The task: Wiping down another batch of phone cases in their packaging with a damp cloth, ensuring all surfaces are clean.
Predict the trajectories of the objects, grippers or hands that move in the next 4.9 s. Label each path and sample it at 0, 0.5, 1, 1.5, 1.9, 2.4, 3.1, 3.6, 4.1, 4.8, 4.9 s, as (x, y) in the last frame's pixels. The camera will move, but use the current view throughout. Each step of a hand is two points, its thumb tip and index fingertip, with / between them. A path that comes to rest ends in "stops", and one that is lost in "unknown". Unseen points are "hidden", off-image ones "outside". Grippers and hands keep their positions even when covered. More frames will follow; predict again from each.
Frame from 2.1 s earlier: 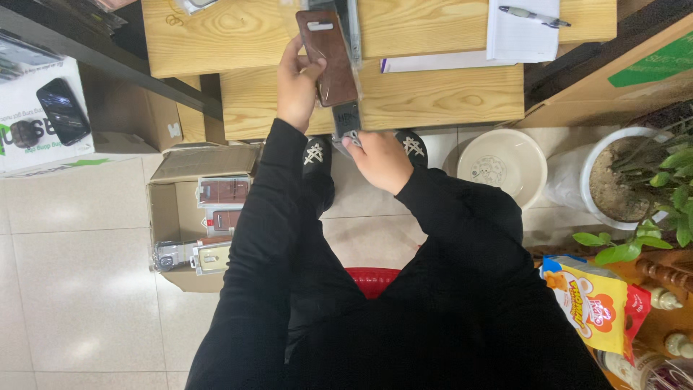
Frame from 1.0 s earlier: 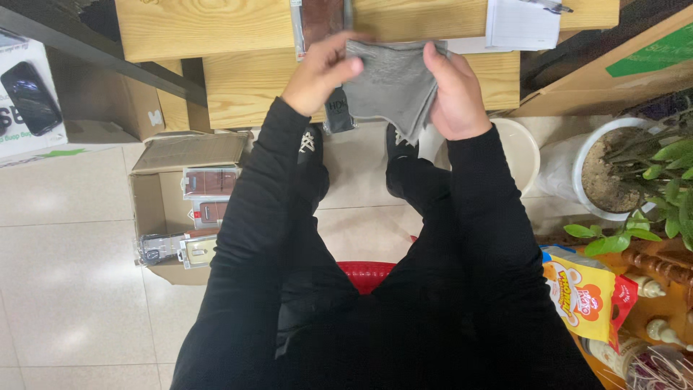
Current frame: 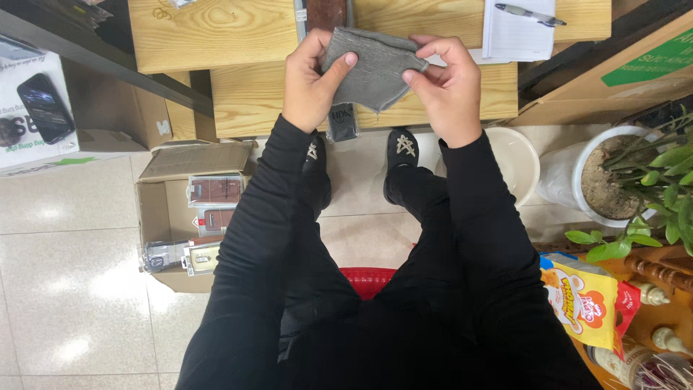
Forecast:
gray cleaning cloth: (371, 69) (368, 74) (375, 112) (375, 121) (418, 85) (434, 68) (426, 72) (477, 48) (446, 62) (388, 73) (378, 89)
black HDK phone case in clear wrapper: (342, 119) (342, 119) (342, 119) (342, 119) (342, 119) (342, 119) (347, 104) (383, 76) (334, 78) (341, 129) (344, 100)
left hand: (354, 59)/(344, 61) (349, 59)/(339, 61) (368, 113)/(365, 71) (387, 96)/(376, 98) (359, 104)/(354, 111) (343, 133)/(329, 128) (340, 122)/(339, 127) (382, 127)/(371, 94) (357, 114)/(361, 81) (359, 134)/(383, 99) (341, 115)/(371, 90)
right hand: (405, 79)/(419, 64) (408, 78)/(415, 74) (402, 92)/(407, 88) (385, 115)/(370, 103) (434, 61)/(430, 66) (459, 45)/(456, 62) (455, 43)/(456, 68) (519, 32)/(498, 31) (472, 58)/(458, 47) (360, 137)/(354, 82) (352, 152)/(338, 102)

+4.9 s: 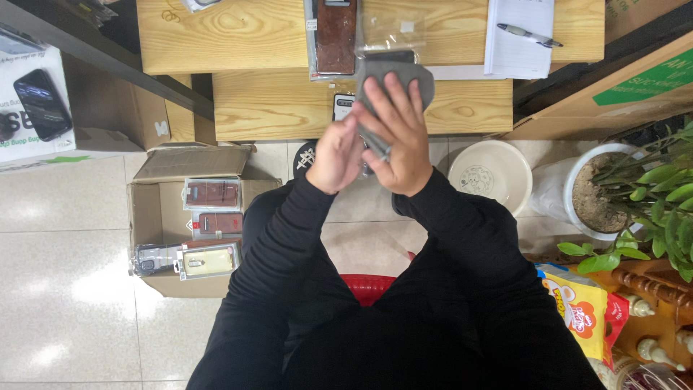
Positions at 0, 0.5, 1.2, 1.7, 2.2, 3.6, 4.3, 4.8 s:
gray cleaning cloth: (394, 97) (356, 137) (391, 93) (345, 133) (367, 137) (387, 126) (424, 93) (395, 107)
black HDK phone case in clear wrapper: (381, 106) (314, 73) (370, 141) (330, 75) (308, 66) (342, 66) (373, 91) (369, 105)
left hand: (353, 121)/(383, 98) (285, 72)/(294, 44) (347, 104)/(378, 85) (296, 79)/(346, 62) (266, 71)/(284, 41) (345, 91)/(349, 85) (376, 117)/(379, 97) (371, 111)/(374, 91)
right hand: (365, 158)/(354, 109) (368, 157)/(348, 131) (366, 149)/(360, 96) (337, 179)/(317, 147) (400, 124)/(379, 107) (404, 120)/(385, 105) (432, 109)/(432, 73) (393, 113)/(386, 88)

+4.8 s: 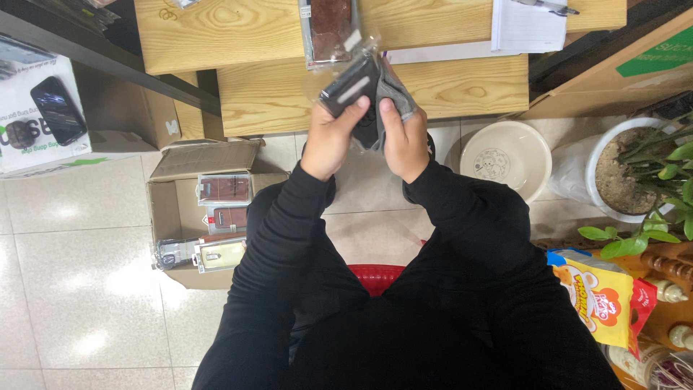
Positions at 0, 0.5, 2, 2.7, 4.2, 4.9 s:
gray cleaning cloth: (390, 95) (390, 99) (376, 77) (336, 126) (351, 113) (349, 149)
black HDK phone case in clear wrapper: (355, 95) (331, 89) (366, 151) (315, 82) (339, 72) (279, 71)
left hand: (366, 100)/(368, 79) (344, 93)/(334, 53) (341, 92)/(371, 78) (267, 65)/(314, 56) (311, 78)/(352, 74) (234, 60)/(261, 29)
right hand: (387, 101)/(380, 75) (402, 94)/(390, 91) (359, 134)/(354, 83) (326, 179)/(307, 150) (338, 158)/(323, 124) (375, 132)/(369, 136)

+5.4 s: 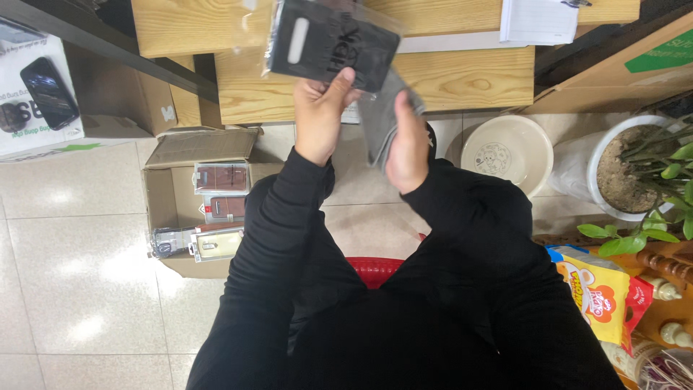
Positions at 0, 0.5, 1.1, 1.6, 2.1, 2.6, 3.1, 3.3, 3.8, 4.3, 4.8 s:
gray cleaning cloth: (383, 117) (395, 107) (426, 66) (383, 106) (347, 115) (407, 63) (446, 49) (374, 113) (346, 135) (405, 62) (359, 136)
black HDK phone case in clear wrapper: (334, 48) (357, 63) (372, 64) (327, 58) (339, 53) (386, 129) (392, 95) (349, 67) (342, 62) (379, 123) (326, 63)
left hand: (354, 75)/(336, 114) (368, 91)/(368, 107) (383, 96)/(368, 122) (320, 67)/(328, 50) (299, 64)/(361, 61) (381, 104)/(396, 77) (385, 109)/(400, 69) (327, 75)/(366, 67) (334, 70)/(336, 32) (381, 98)/(389, 68) (316, 65)/(300, 30)
right hand: (408, 95)/(380, 79) (415, 79)/(397, 68) (450, 58)/(428, 46) (406, 80)/(393, 86) (333, 165)/(323, 121) (389, 109)/(390, 55) (466, 66)/(446, 66) (378, 144)/(371, 97) (352, 180)/(333, 138) (407, 94)/(403, 51) (367, 139)/(354, 115)

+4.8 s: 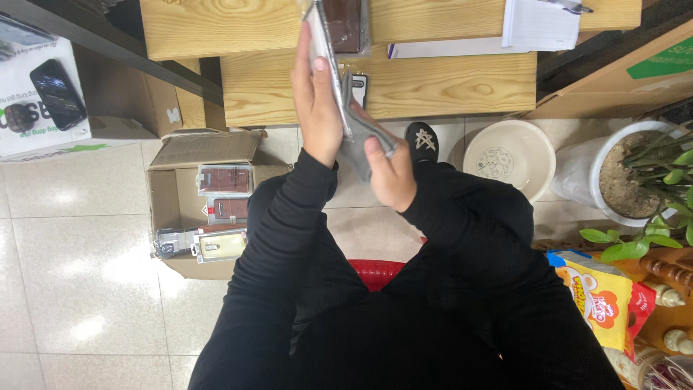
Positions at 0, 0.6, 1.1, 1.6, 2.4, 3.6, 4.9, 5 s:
gray cleaning cloth: (363, 139) (367, 127) (424, 74) (372, 82) (393, 91) (384, 87) (420, 69) (422, 66)
black HDK phone case in clear wrapper: (330, 67) (333, 61) (398, 103) (368, 49) (338, 69) (369, 143) (360, 103) (362, 106)
left hand: (320, 69)/(305, 35) (335, 77)/(316, 41) (397, 107)/(390, 68) (330, 80)/(373, 65) (306, 54)/(348, 42) (384, 120)/(391, 107) (366, 89)/(374, 60) (369, 95)/(372, 56)
right hand: (370, 141)/(357, 118) (372, 142)/(361, 110) (433, 86)/(422, 52) (353, 140)/(347, 87) (368, 146)/(364, 103) (374, 127)/(360, 88) (448, 74)/(425, 69) (429, 96)/(419, 63)

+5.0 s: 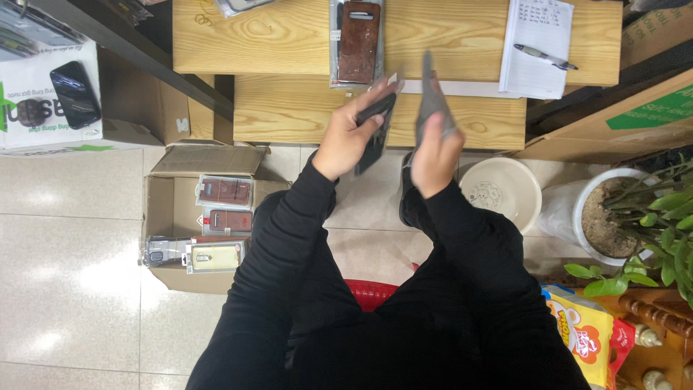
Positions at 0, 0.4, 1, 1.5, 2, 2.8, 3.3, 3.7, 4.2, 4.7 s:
gray cleaning cloth: (432, 100) (395, 105) (399, 108) (430, 108) (398, 102) (391, 108) (385, 110) (402, 109) (423, 105) (394, 107)
black HDK phone case in clear wrapper: (375, 130) (373, 160) (377, 165) (375, 148) (377, 170) (372, 175) (376, 177) (371, 168) (371, 152) (377, 174)
left hand: (381, 120)/(388, 87) (383, 137)/(394, 105) (384, 144)/(389, 100) (379, 135)/(380, 78) (387, 153)/(404, 101) (380, 152)/(387, 128) (381, 154)/(394, 109) (376, 145)/(383, 88) (373, 138)/(380, 78) (389, 149)/(393, 131)
right hand: (437, 126)/(429, 97) (388, 150)/(372, 111) (410, 140)/(386, 117) (440, 124)/(427, 103) (404, 125)/(401, 88) (392, 151)/(370, 120) (388, 155)/(364, 127) (416, 135)/(390, 112) (447, 118)/(434, 108) (391, 143)/(379, 108)

